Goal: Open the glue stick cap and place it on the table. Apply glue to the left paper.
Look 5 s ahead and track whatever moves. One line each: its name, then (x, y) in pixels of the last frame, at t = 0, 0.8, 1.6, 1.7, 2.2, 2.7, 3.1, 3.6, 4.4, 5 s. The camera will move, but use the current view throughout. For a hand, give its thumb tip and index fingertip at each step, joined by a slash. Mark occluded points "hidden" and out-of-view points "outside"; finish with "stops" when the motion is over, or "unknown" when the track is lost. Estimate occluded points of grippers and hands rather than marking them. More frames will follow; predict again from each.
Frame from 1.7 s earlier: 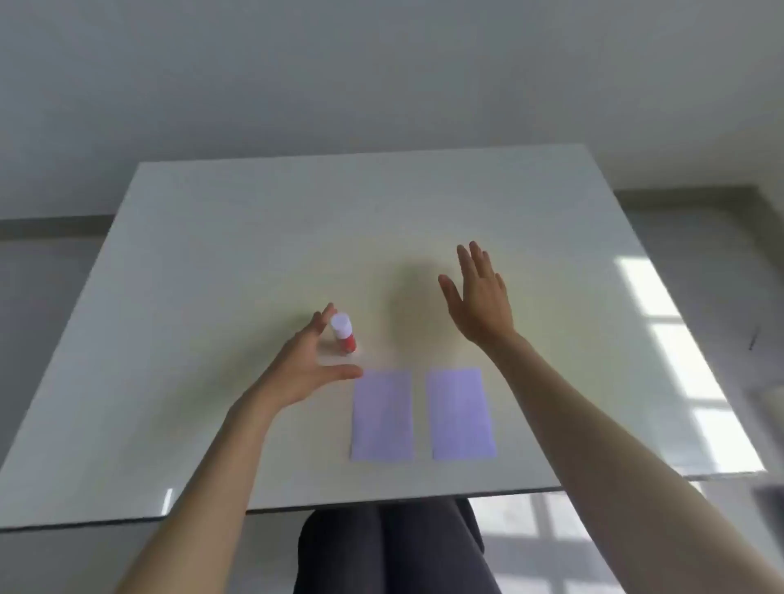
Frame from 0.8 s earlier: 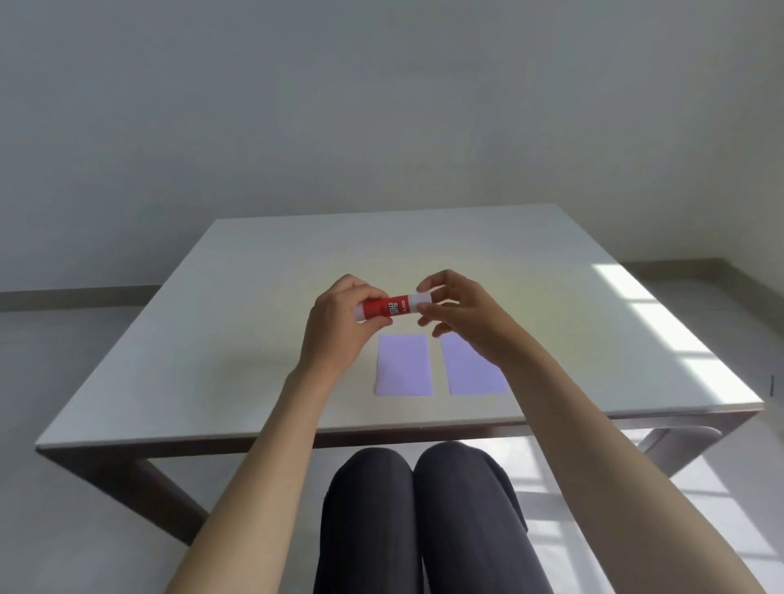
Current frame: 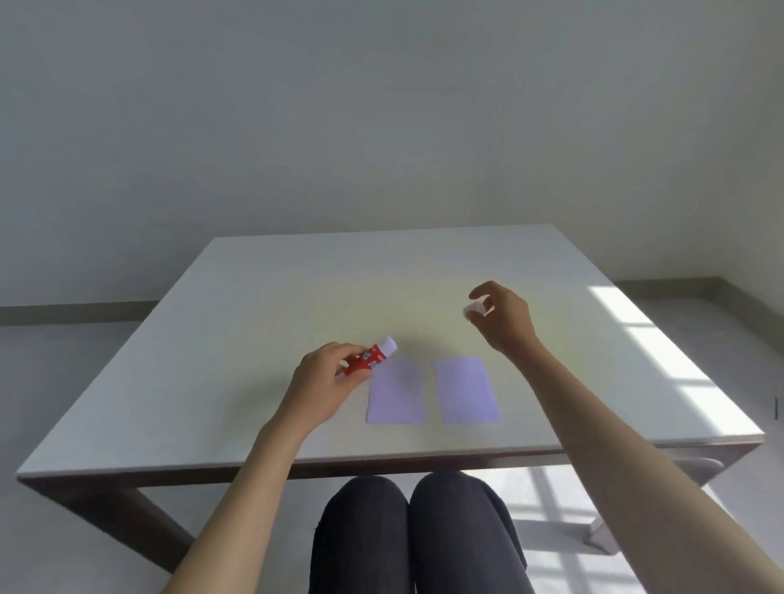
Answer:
red glue stick: (368, 358) (391, 336) (396, 356) (404, 362) (404, 353) (408, 356) (412, 362) (431, 367) (418, 368) (420, 378)
white glue stick cap: (475, 310) (486, 332) stops
plain purple paper: (467, 391) (467, 391) (467, 391) (467, 391) (467, 391) (467, 391) (467, 391) (467, 391) (467, 391) (451, 419)
left hand: (369, 369)/(370, 353) (402, 336)/(399, 326) (405, 357)/(406, 343) (411, 364)/(412, 349) (410, 367)/(407, 331) (384, 404)/(360, 331) (386, 408)/(358, 335) (385, 409)/(363, 337) (386, 407)/(362, 335) (384, 397)/(375, 346)
right hand: (470, 310)/(472, 298) (412, 351)/(400, 360) (422, 362)/(411, 382) (425, 364)/(419, 400) (417, 347)/(402, 355) (408, 347)/(404, 345) (411, 358)/(405, 357) (426, 365)/(424, 365) (415, 368)/(414, 369) (414, 377)/(413, 373)

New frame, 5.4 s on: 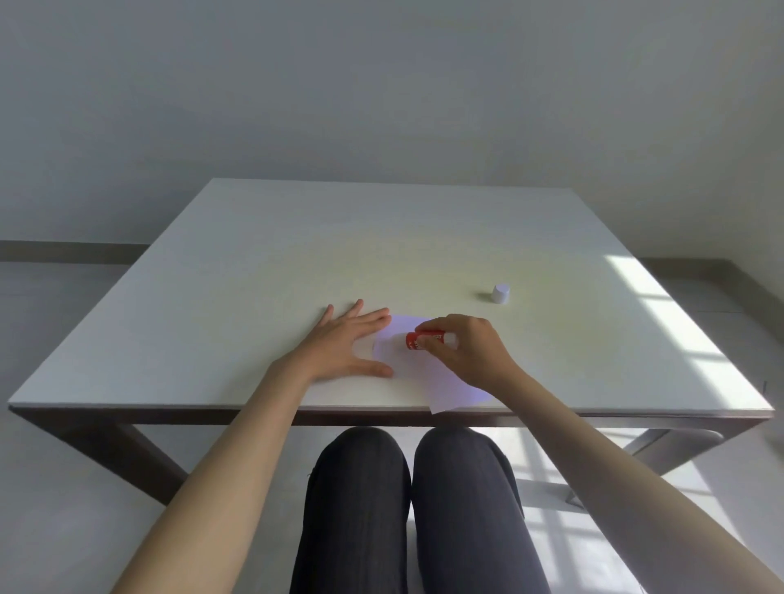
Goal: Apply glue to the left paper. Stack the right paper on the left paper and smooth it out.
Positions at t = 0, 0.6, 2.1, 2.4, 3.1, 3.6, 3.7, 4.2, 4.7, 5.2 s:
red glue stick: (424, 339) (444, 343) (442, 309) (484, 303) (365, 253) (366, 273) stops
purple paper with printed marks: (402, 348) (407, 342) (425, 350) (425, 350) (425, 350) (412, 339) (409, 347) (450, 282) (493, 304) (489, 336)
plain purple paper: (453, 388) (430, 385) (496, 345) (496, 345) (496, 345) (496, 345) (496, 345) (496, 345) (496, 345) hidden
left hand: (395, 370)/(391, 314) (394, 373)/(389, 312) (395, 370)/(388, 310) (409, 380)/(404, 326) (364, 257)/(367, 272) (367, 277)/(365, 282) (366, 277)/(366, 284) (375, 279)/(387, 298) (449, 318)/(437, 305) (455, 341)/(440, 325)
right hand: (418, 337)/(415, 332) (451, 340)/(444, 323) (451, 300)/(445, 307) (493, 296)/(484, 305) (380, 373)/(390, 344) (372, 428)/(391, 389) (386, 417)/(396, 407) (485, 315)/(480, 324) (506, 325)/(500, 338) (499, 354)/(516, 367)

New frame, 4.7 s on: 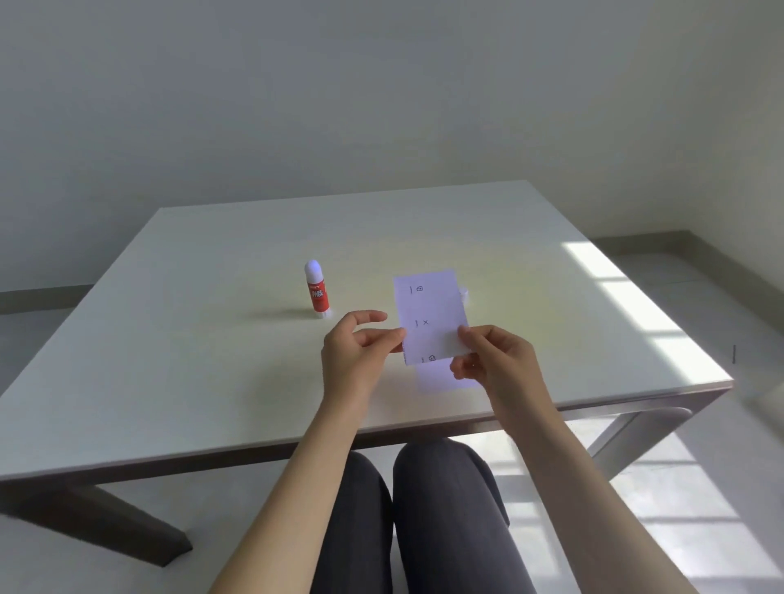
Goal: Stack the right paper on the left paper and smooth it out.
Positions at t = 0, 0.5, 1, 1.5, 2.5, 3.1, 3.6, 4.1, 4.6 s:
red glue stick: (318, 291) (318, 291) (318, 291) (318, 291) (318, 291) (318, 291) (318, 291) (318, 291) (337, 296)
purple paper with printed marks: (432, 316) (457, 336) (454, 340) (393, 357) stops
left hand: (403, 331)/(388, 319) (415, 352)/(398, 337) (414, 355)/(401, 338) (386, 357)/(392, 329) (391, 378)/(384, 323) (391, 380)/(382, 325) (391, 378)/(381, 325) (367, 342)/(345, 286) (343, 284)/(347, 305)
right hand: (460, 331)/(455, 345) (461, 360)/(478, 371) (460, 364)/(479, 360) (433, 364)/(421, 337) (378, 393)/(373, 349) (402, 409)/(397, 359) (415, 351)/(412, 315) (398, 377)/(386, 335) (417, 356)/(416, 321)

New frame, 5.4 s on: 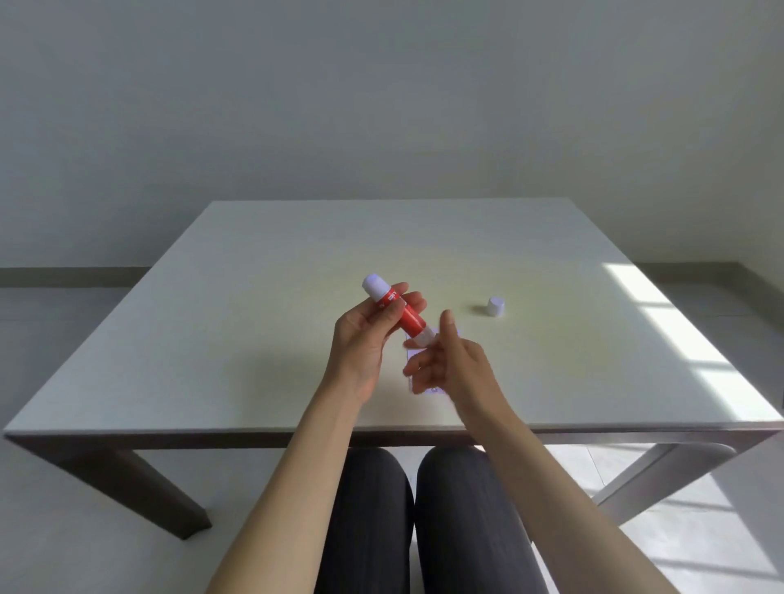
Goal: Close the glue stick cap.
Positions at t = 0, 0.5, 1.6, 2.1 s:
red glue stick: (401, 312) (399, 320) (390, 334) (391, 347)
white glue stick cap: (495, 306) (495, 306) (413, 320) (416, 334)
left hand: (401, 301)/(409, 290) (403, 310)/(404, 297) (416, 339)/(403, 317) (417, 354)/(401, 335)
right hand: (434, 312)/(409, 342) (427, 322)/(398, 361) (415, 324)/(409, 304) (409, 327)/(435, 344)

